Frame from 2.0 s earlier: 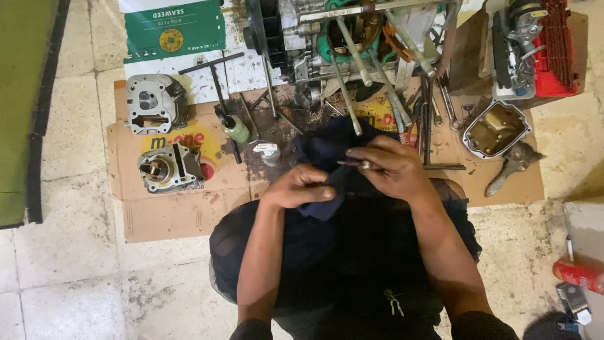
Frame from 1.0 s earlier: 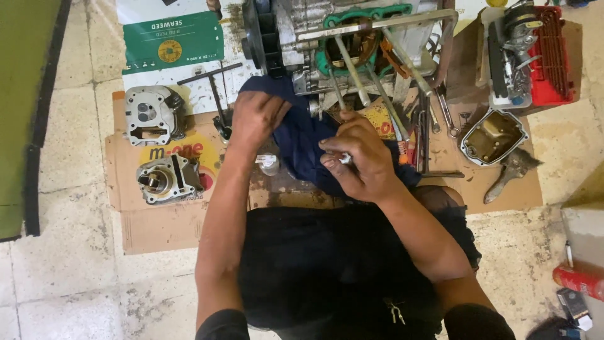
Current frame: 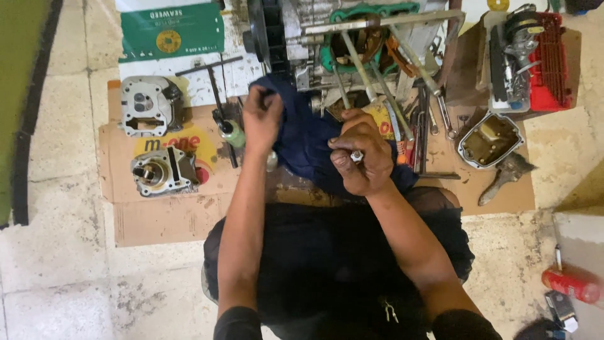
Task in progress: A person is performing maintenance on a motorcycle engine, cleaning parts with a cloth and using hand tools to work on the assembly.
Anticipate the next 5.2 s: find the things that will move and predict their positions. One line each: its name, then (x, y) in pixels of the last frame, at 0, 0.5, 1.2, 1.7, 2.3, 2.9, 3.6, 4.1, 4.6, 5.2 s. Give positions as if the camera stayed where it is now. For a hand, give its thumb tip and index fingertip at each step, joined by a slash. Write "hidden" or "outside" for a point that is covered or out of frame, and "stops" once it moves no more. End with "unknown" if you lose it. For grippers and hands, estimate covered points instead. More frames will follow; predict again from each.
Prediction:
dark blue cloth: (310, 144) (314, 146) (317, 147) (311, 148) (336, 147) (335, 148) (331, 146) (321, 149) (363, 157) (356, 157)
small red-shafted screwdriver: (356, 156) (355, 154) (357, 157) (355, 155) (354, 191) (358, 197) (365, 198) (341, 141) (320, 106) (308, 100)
left hand: (278, 96)/(274, 94) (279, 82)/(290, 93) (295, 99)/(295, 101) (295, 86)/(295, 98) (302, 87)/(301, 84) (300, 85)/(296, 85) (257, 98)/(260, 98) (308, 90)/(297, 79) (297, 77)/(301, 62) (309, 75)/(303, 70)
right hand: (335, 156)/(334, 146) (336, 154)/(332, 144) (331, 152)/(331, 147) (337, 152)/(330, 143) (343, 194)/(336, 190) (343, 198)/(340, 197) (351, 198)/(348, 201) (339, 155)/(338, 134) (318, 111)/(316, 91) (310, 100)/(311, 88)

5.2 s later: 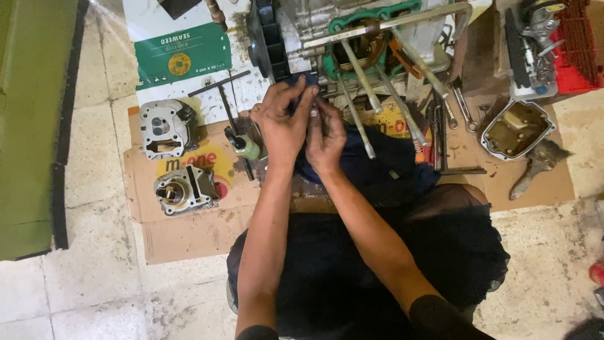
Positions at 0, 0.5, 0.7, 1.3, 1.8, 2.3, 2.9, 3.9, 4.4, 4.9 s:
dark blue cloth: (368, 165) (362, 161) (362, 160) (368, 166) (372, 166) (381, 167) (374, 166) (373, 150) (378, 146) (374, 148)
small red-shafted screwdriver: (314, 111) (305, 110) (314, 115) (320, 114) (322, 112) (325, 131) (306, 136) hidden hidden hidden
left hand: (313, 88)/(306, 83) (299, 91)/(296, 85) (314, 96)/(308, 91) (310, 91)/(307, 88) (309, 90)/(301, 83) (300, 93)/(300, 84) (300, 90)/(298, 81) (294, 93)/(290, 84) (260, 113)/(278, 115) (277, 114)/(296, 99)
right hand: (317, 112)/(316, 100) (307, 109)/(305, 97) (315, 114)/(315, 101) (314, 108)/(313, 95) (313, 108)/(311, 95) (324, 149)/(320, 126) (294, 127)/(290, 114) (258, 157)/(266, 143) (259, 125)/(263, 130) (267, 105)/(281, 130)

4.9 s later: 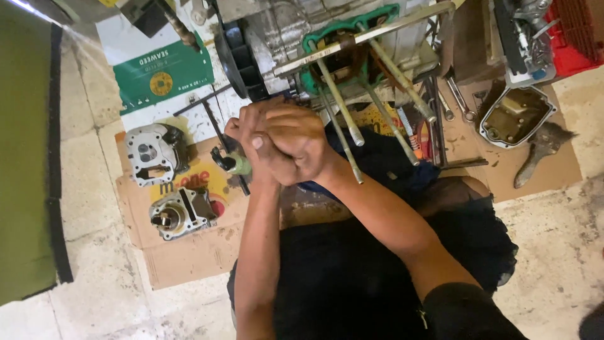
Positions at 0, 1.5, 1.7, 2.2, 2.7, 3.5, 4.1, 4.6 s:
dark blue cloth: (368, 161) (365, 163) (366, 162) (367, 164) (363, 165) (365, 160) (348, 157) (349, 160)
left hand: (261, 137)/(281, 115) (282, 106)/(282, 95) (280, 107)/(283, 95) (277, 108)/(282, 99) (262, 136)/(261, 119) (273, 127)/(270, 111) (266, 120)/(275, 109) (280, 123)/(283, 115)
right hand: (243, 144)/(263, 163) (254, 190)/(280, 183) (258, 189)/(283, 179) (247, 173)/(272, 171) (252, 213)/(269, 198) (262, 192)/(278, 179) (249, 186)/(270, 173) (265, 198)/(279, 181)

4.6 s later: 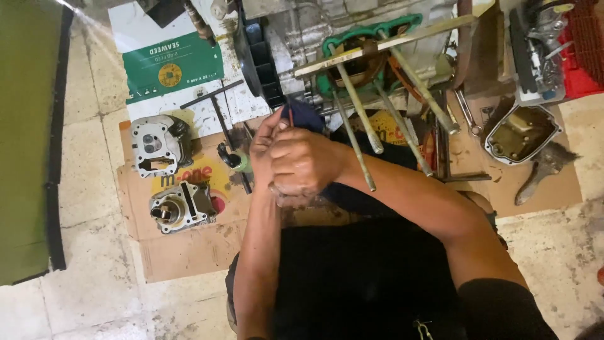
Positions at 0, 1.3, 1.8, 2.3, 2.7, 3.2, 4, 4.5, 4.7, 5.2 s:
dark blue cloth: (359, 165) (364, 191) (373, 194) (364, 187) (362, 184) (370, 184) (349, 175) (361, 178) (365, 177) (377, 183)
small red-shafted screwdriver: (291, 120) (411, 260) (437, 257) (428, 221) (415, 230) (441, 217) (442, 203) (438, 206) (410, 206) (389, 212)
left hand: (292, 124)/(296, 116) (304, 114)/(304, 109) (307, 127)/(306, 124) (294, 115)/(295, 118) (296, 120)/(295, 117) (328, 170)/(323, 163) (387, 200)/(387, 184) (343, 186)/(335, 173) (342, 188)/(338, 183) (358, 192)/(351, 188)
right hand: (272, 198)/(287, 181) (391, 245)/(415, 265) (415, 243)/(439, 265) (404, 223)/(411, 207) (392, 228)/(395, 214) (425, 218)/(418, 211) (446, 219)/(449, 199) (438, 213)/(431, 209) (410, 216)/(409, 209) (389, 218)/(388, 213)

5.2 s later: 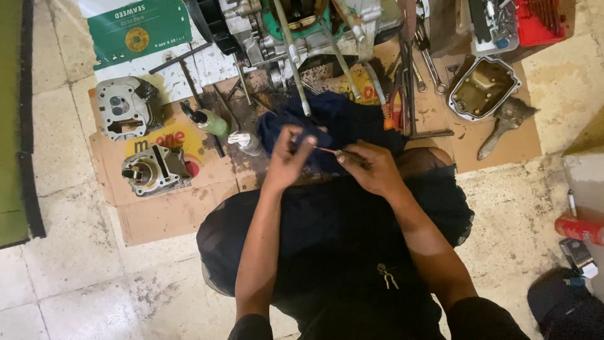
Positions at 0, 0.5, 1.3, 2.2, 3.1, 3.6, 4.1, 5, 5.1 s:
dark blue cloth: (330, 127) (323, 124) (304, 116) (298, 121) (303, 116) (301, 115) (300, 120) (293, 111) (292, 113)
small red-shafted screwdriver: (342, 154) (339, 145) hidden (302, 85) (309, 73) (315, 63) (291, 72) (327, 40) (315, 30)
left hand: (313, 137)/(307, 133) (305, 130)/(312, 127) (276, 79)/(271, 72) (271, 66)/(263, 58) (267, 56)/(259, 43) (274, 55)/(263, 37) (259, 57)/(253, 46) (241, 35)/(236, 30) (243, 39)/(237, 24)
right hand: (341, 159)/(341, 155) (326, 145)/(328, 142) (282, 136)/(277, 104) (292, 86)/(291, 71) (284, 74)/(287, 67) (304, 56)/(301, 54) (288, 77)/(300, 88) (328, 62)/(311, 38) (320, 48)/(307, 26)

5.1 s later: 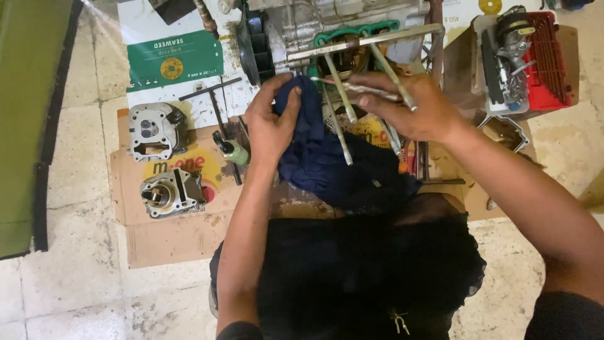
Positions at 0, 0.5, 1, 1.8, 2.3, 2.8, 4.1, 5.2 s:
dark blue cloth: (330, 159) (329, 159) (336, 163) (335, 163) (335, 160) (338, 159) (342, 160) (344, 160)
small red-shafted screwdriver: (361, 89) (339, 83) (339, 80) (327, 85) (331, 79) (340, 87) (337, 76) (332, 78)
left hand: (294, 90)/(290, 77) (300, 95)/(295, 86) (318, 107)/(305, 87) (308, 87)/(315, 105) (309, 83)/(316, 102) (309, 81)/(314, 101) (324, 83)/(320, 96) (312, 91)/(316, 100)
right hand: (364, 106)/(352, 84) (349, 89)/(339, 71) (342, 80)/(335, 80) (326, 90)/(325, 81) (331, 85)/(322, 78) (329, 90)/(320, 78) (339, 79)/(324, 71) (337, 91)/(324, 78)

